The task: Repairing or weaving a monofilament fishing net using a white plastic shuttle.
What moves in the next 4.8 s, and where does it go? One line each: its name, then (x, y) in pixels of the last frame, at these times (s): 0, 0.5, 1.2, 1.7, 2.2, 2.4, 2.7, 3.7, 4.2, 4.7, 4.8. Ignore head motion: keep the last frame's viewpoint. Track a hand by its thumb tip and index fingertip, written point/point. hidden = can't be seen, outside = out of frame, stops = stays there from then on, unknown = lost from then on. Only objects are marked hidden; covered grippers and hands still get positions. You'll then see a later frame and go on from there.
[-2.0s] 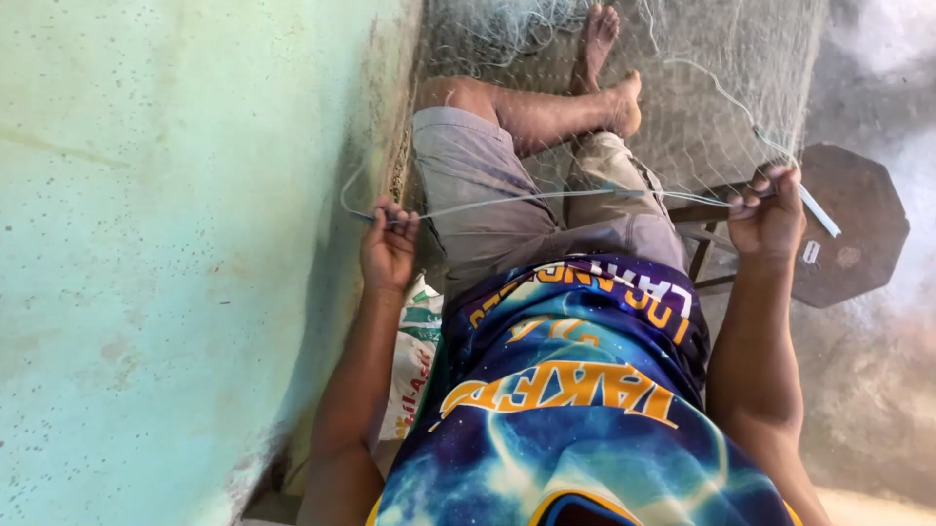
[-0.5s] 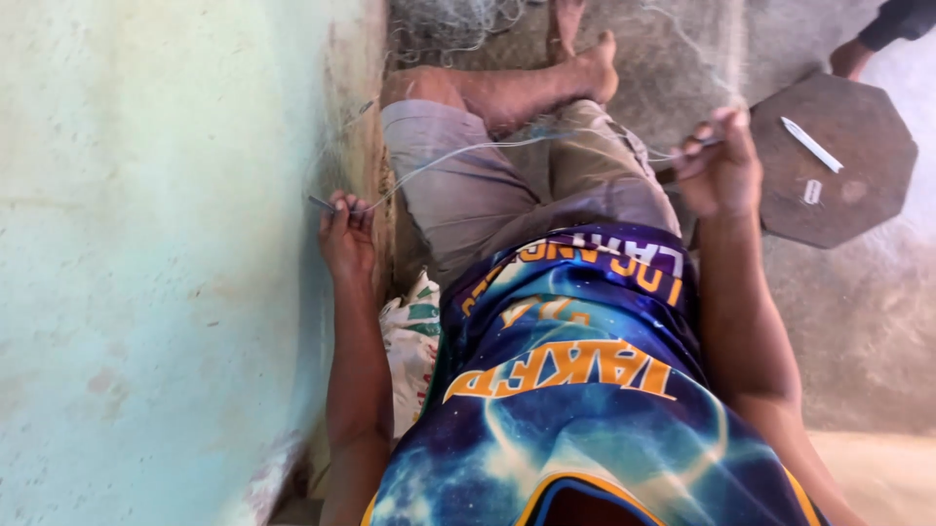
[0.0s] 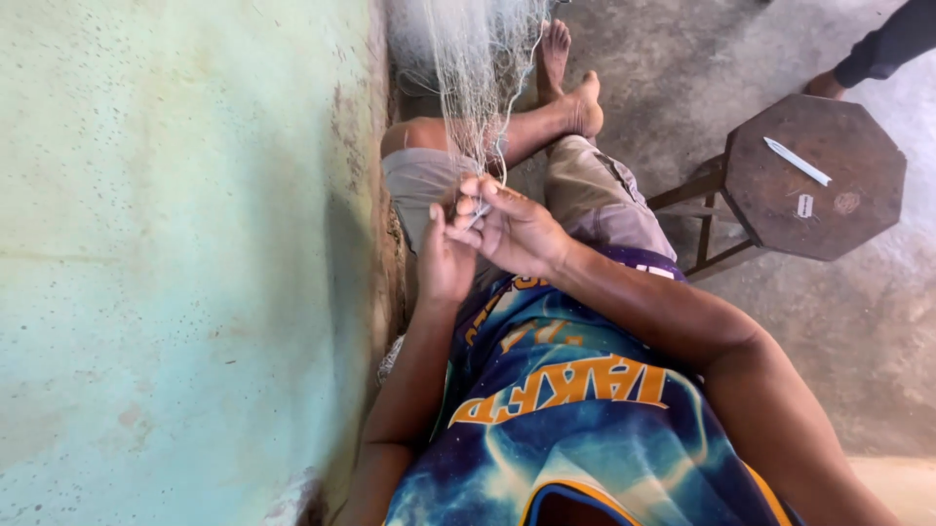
monofilament fishing net: (471, 73) (468, 60) (550, 71) (551, 82) (553, 70) (561, 70) (565, 67) (550, 58) (487, 46) (508, 46) (519, 34)
left hand: (423, 199)/(467, 197) (196, 332)/(199, 295) (311, 247)/(316, 233) (304, 247)/(310, 231) (307, 247)/(313, 232) (304, 245)/(311, 232) (300, 244)/(308, 230) (318, 228)/(321, 219) (438, 198)/(481, 176) (162, 305)/(159, 278) (225, 260)/(225, 243)

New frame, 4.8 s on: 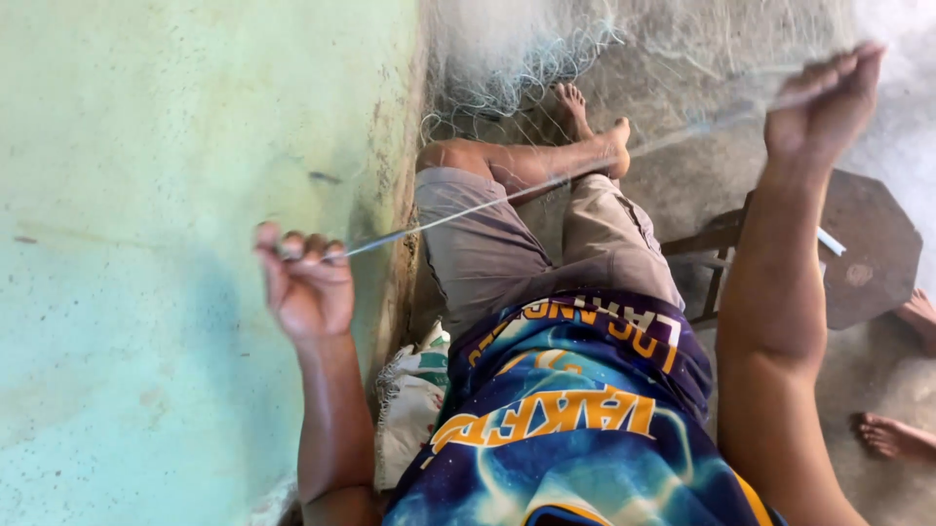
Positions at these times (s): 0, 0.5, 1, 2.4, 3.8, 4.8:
monofilament fishing net: (570, 73) (586, 124) (580, 128) (618, 128) (552, 92) (573, 98)
left hand: (263, 251)/(267, 234) (348, 236)/(356, 225) (337, 239)/(345, 225) (319, 243)/(329, 230) (377, 235)/(386, 227) (265, 268)/(278, 249)
right hand: (881, 48)/(868, 41) (818, 192)/(794, 208) (859, 193)/(832, 196) (870, 206)/(848, 207) (755, 196)/(748, 203) outside/(914, 76)

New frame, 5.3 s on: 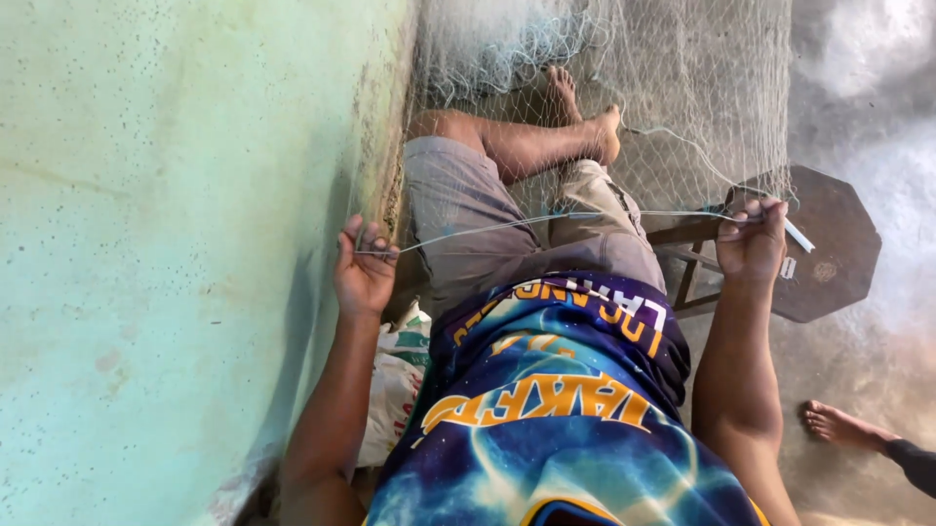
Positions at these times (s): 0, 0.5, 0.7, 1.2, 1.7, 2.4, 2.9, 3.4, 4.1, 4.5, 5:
monofilament fishing net: (585, 102) (594, 107) (592, 110) (603, 111) (597, 118) (591, 116) (583, 103) (558, 85) (530, 83) (548, 76) (590, 107)
left hand: (342, 236)/(357, 218) (341, 236)/(356, 218) (332, 236)/(348, 220) (319, 235)/(335, 217) (315, 233)/(333, 216) (308, 235)/(324, 216) (317, 230)/(336, 219) (453, 215)/(496, 228) (422, 207)/(436, 184) (269, 258)/(271, 247) (324, 232)/(330, 220)
right hand: (784, 201)/(768, 200) (814, 196)/(795, 204) (803, 191)/(788, 199) (804, 192)/(783, 198) (802, 196)/(781, 199) (792, 204)/(775, 204) (790, 197)/(768, 203) (631, 198)/(612, 206) (631, 163)/(618, 163) (825, 87)/(807, 88) (778, 213)/(762, 212)

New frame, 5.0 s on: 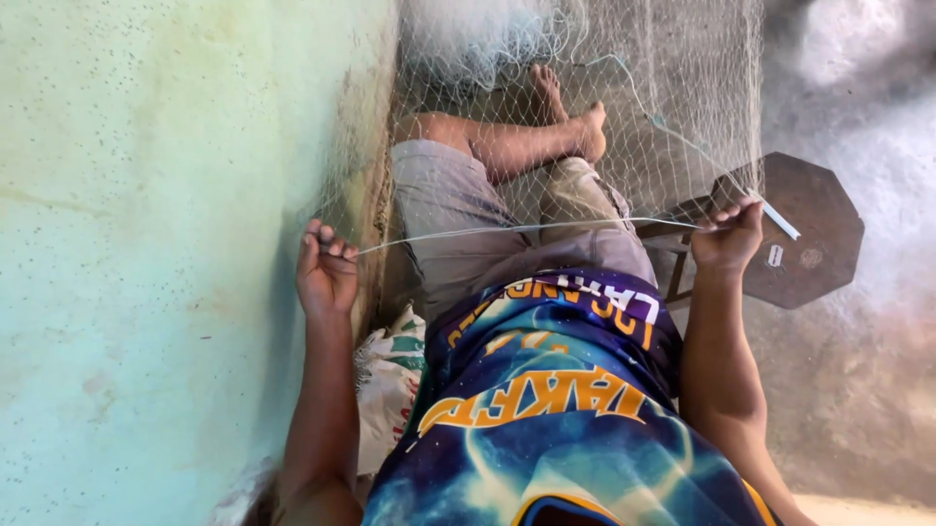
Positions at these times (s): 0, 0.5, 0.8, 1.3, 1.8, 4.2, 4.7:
monofilament fishing net: (570, 102) (562, 120) (544, 109) (561, 59) (470, 25) (559, 101) (524, 108)
left hand: (310, 236)/(316, 224) (298, 241)/(303, 227) (298, 242)/(301, 225) (314, 211)/(321, 192) (430, 182)/(457, 169) (303, 253)/(316, 234) (294, 250)/(302, 235)
right hand: (759, 200)/(743, 200) (753, 200)/(740, 203) (760, 200)/(743, 200) (764, 134)/(736, 143) (485, 164)/(492, 143) unknown

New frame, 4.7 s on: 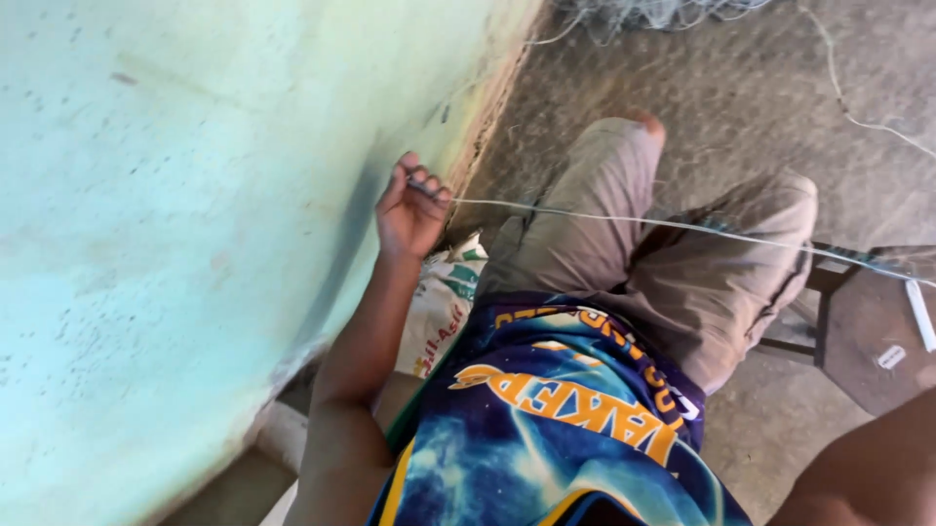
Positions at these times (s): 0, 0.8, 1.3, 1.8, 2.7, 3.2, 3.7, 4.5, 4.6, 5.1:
monofilament fishing net: (702, 102) (811, 137) (829, 146) (784, 134) (754, 97) (740, 117) (746, 114) (785, 24) (796, 20) (789, 27)
left hand: (397, 170)/(410, 159) (478, 210)/(473, 206) (404, 156)/(410, 159) (434, 150)/(434, 134) (514, 121)/(532, 92) (492, 138)/(508, 119) (473, 96)/(483, 74) (486, 142)/(497, 143) (539, 163)/(575, 183) (622, 268)/(677, 277)

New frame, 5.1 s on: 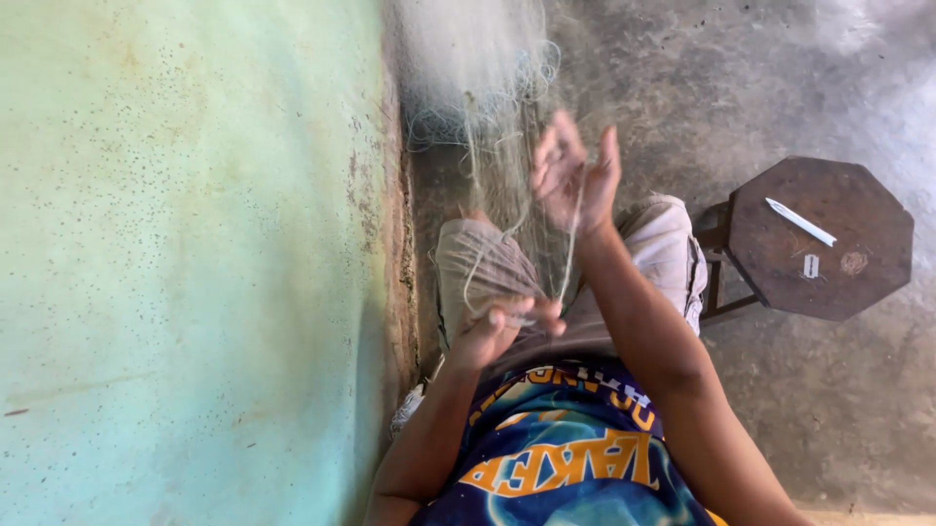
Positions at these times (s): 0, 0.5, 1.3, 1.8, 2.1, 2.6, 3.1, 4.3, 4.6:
monofilament fishing net: (490, 117) (567, 101) (575, 92) (572, 93) (562, 83) (550, 65) (542, 51) (510, 30) (529, 31)
left hand: (495, 315)/(536, 300) (406, 236)/(420, 226) (450, 207)/(455, 203) (440, 173)/(442, 171) (433, 162)/(441, 157) (478, 152)/(479, 147) (476, 113)/(476, 116) (483, 105)/(474, 111) (479, 89)/(471, 109)
right hand: (615, 129)/(558, 118) (762, 159)/(764, 150) (739, 138)/(735, 133) (716, 133)/(717, 132) (700, 122)/(690, 127) (697, 120)/(694, 124) (702, 118)/(698, 128) (807, 236)/(803, 233) (787, 251)/(821, 246)

